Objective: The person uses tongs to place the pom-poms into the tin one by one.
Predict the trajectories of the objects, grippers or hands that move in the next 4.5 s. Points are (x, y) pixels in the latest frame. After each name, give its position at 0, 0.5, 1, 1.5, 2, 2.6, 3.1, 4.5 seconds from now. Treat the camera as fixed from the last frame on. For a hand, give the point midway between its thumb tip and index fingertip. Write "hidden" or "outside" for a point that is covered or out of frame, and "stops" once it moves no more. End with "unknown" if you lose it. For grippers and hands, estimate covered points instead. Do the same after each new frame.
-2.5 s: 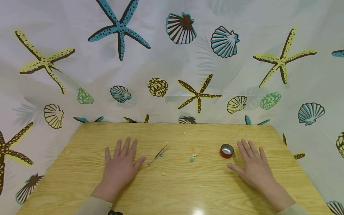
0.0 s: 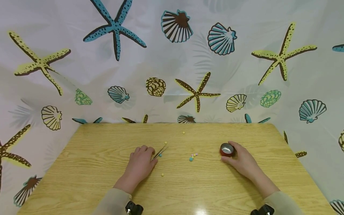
metal tweezers: (157, 155) (158, 154) (158, 153) (158, 153) (157, 152) (155, 150) (154, 149) (150, 149)
small red metal tin: (227, 150) (227, 150) (226, 150) (218, 152) (214, 154) (210, 156) (210, 156) hidden
right hand: (211, 145) (211, 145) (209, 146) (203, 146) (199, 148) (196, 150) (196, 150) unknown

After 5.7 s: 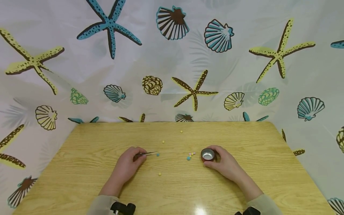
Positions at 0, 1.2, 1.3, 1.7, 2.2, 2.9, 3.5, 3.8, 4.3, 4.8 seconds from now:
metal tweezers: (145, 154) (145, 154) (145, 154) (150, 149) (169, 148) (190, 150) (195, 153) (196, 153) (182, 151) (164, 155)
small blue pom-pom: (157, 155) (157, 154) (157, 154) (162, 148) (182, 147) (203, 150) (207, 154) hidden hidden hidden
left hand: (141, 150) (140, 150) (140, 149) (145, 146) (161, 145) (180, 147) (184, 149) (184, 150) (171, 148) (157, 152)

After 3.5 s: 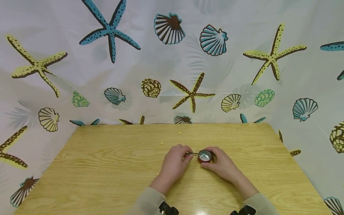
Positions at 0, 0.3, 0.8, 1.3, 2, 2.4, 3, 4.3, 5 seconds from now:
metal tweezers: (193, 153) (194, 153) (180, 152) (163, 156) (149, 164) (145, 166) (145, 171) (143, 173) (146, 167)
small yellow pom-pom: (157, 174) (157, 174) (157, 174) (157, 174) (157, 174) (157, 174) (157, 174) (157, 174) (159, 166)
left hand: (182, 150) (182, 150) (169, 149) (155, 153) (143, 159) (141, 162) (140, 166) (139, 168) (141, 162)

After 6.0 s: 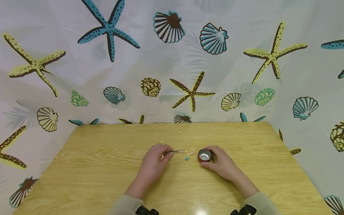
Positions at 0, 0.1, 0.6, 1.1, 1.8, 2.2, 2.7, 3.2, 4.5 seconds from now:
metal tweezers: (174, 152) (177, 151) (188, 150) (193, 153) (193, 153) (185, 150) (172, 145) (157, 143) (153, 145)
small yellow pom-pom: (186, 151) (189, 150) (201, 150) (204, 153) hidden hidden hidden hidden hidden
left hand: (165, 149) (168, 149) (178, 148) (181, 149) (181, 150) (175, 146) (163, 142) (150, 140) (146, 143)

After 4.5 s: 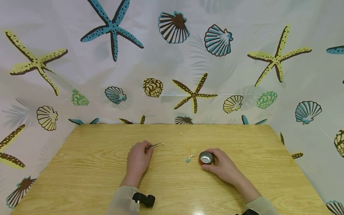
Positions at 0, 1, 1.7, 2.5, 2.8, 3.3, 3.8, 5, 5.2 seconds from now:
metal tweezers: (154, 146) (154, 145) (167, 144) (190, 152) (192, 154) (190, 151) (176, 140) (173, 135) (173, 134)
small yellow pom-pom: (162, 144) (163, 143) (177, 141) (201, 152) (204, 155) hidden hidden hidden hidden
left hand: (146, 143) (147, 143) (159, 141) (179, 148) (181, 150) (179, 148) (167, 138) (164, 132) (164, 132)

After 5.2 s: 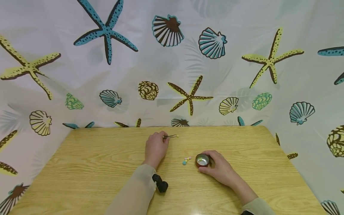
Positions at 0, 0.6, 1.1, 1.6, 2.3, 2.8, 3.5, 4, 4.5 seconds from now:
metal tweezers: (170, 137) (171, 137) (171, 137) (172, 136) (180, 147) (189, 156) (185, 157) (175, 159) (175, 161)
small yellow pom-pom: (177, 136) (178, 135) (179, 135) (180, 133) (191, 144) (200, 156) hidden hidden hidden
left hand: (160, 135) (161, 135) (161, 135) (162, 134) (170, 144) (178, 153) (174, 153) (165, 155) (165, 157)

